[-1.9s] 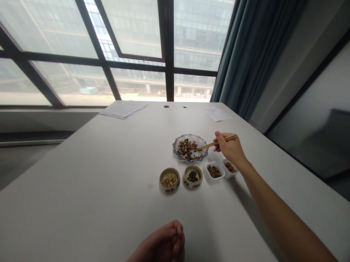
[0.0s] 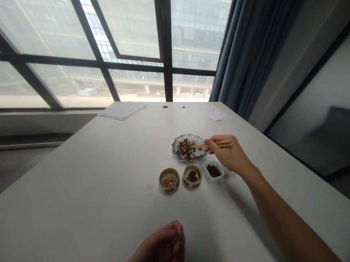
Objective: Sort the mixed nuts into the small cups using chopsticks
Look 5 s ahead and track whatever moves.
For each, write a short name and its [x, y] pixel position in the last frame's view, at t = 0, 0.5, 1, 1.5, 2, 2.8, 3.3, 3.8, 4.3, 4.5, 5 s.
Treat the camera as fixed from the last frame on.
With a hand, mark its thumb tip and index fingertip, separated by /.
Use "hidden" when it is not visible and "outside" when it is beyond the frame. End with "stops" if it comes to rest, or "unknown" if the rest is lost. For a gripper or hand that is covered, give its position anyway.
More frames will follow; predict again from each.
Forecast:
pair of wooden chopsticks: [213, 145] [210, 149] [207, 151] [234, 152] [232, 151] [205, 148] [211, 145] [240, 159] [239, 158] [235, 160] [237, 160]
right hand: [204, 140]/[204, 149] [200, 144]/[201, 154] [198, 144]/[201, 157] [218, 141]/[216, 154] [218, 137]/[217, 151] [198, 144]/[200, 154] [205, 135]/[205, 148] [221, 145]/[219, 160] [221, 143]/[219, 160] [218, 147]/[219, 166] [221, 147]/[220, 163]

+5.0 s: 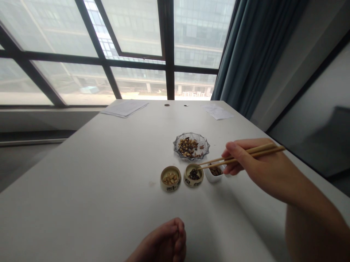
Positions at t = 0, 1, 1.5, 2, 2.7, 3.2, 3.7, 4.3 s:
pair of wooden chopsticks: [241, 158] [206, 145] [207, 145] [236, 144] [234, 149] [202, 147] [204, 147] [218, 150]
right hand: [224, 145]/[223, 162] [202, 137]/[199, 146] [205, 135]/[202, 144] [222, 130]/[219, 143] [220, 136]/[217, 149] [197, 143]/[196, 151] [200, 138]/[199, 148] [209, 136]/[205, 146]

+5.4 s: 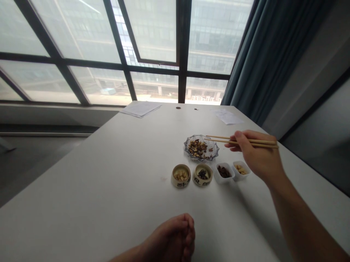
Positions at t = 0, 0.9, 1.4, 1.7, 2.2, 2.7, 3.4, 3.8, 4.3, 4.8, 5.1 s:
pair of wooden chopsticks: [242, 142] [221, 146] [264, 143] [274, 157] [252, 148] [216, 149] [218, 146] [216, 149] [230, 149] [230, 153] [230, 144]
dark reddish-brown nut: hidden hidden [217, 142] [229, 160] hidden hidden hidden hidden hidden hidden hidden
right hand: [233, 130]/[229, 139] [219, 135]/[216, 145] [251, 127]/[244, 139] [254, 144]/[250, 155] [241, 133]/[235, 146] [212, 145]/[211, 155] [215, 139]/[213, 148] [212, 143]/[211, 152] [223, 138]/[217, 147] [224, 141]/[218, 152] [224, 134]/[220, 143]

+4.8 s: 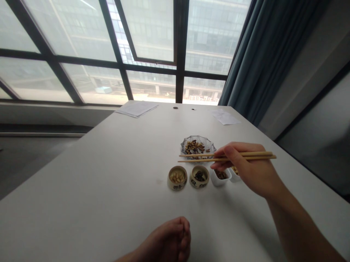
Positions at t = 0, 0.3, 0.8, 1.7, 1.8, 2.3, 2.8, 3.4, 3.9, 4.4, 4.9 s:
pair of wooden chopsticks: [227, 156] [227, 146] [215, 152] [234, 156] [235, 160] [241, 156] [224, 148] [217, 150] [216, 150] [215, 150] [220, 148]
right hand: [221, 144]/[215, 155] [221, 136]/[217, 146] [209, 142]/[208, 152] [228, 142]/[218, 151] [228, 148]/[216, 155] [233, 144]/[222, 151] [218, 138]/[218, 151] [213, 140]/[213, 152] [211, 141]/[212, 151] [210, 143]/[211, 153] [216, 138]/[215, 150]

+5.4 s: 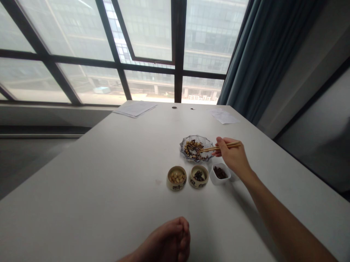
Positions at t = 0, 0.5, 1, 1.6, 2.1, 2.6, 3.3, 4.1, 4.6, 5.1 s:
pair of wooden chopsticks: [221, 148] [222, 146] [229, 145] [225, 145] [224, 146] [225, 146] [240, 143] [270, 153] [224, 148] [223, 149]
right hand: [216, 136]/[215, 147] [219, 134]/[216, 145] [226, 130]/[226, 142] [221, 133]/[220, 143] [218, 137]/[218, 146] [219, 136]/[220, 146] [233, 129]/[230, 142] [251, 136]/[247, 148] [217, 138]/[218, 149] [218, 136]/[218, 148]

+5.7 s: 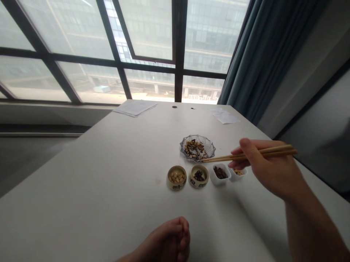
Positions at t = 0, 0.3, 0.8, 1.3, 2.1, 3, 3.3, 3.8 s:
pair of wooden chopsticks: [249, 155] [245, 159] [225, 147] [222, 147] [222, 146] [247, 153] [240, 164] [245, 153]
right hand: [234, 140]/[231, 153] [232, 146]/[226, 157] [218, 139]/[216, 146] [215, 139]/[214, 147] [217, 138]/[216, 146] [234, 138]/[229, 150] [225, 155]/[227, 171] [231, 143]/[228, 154]

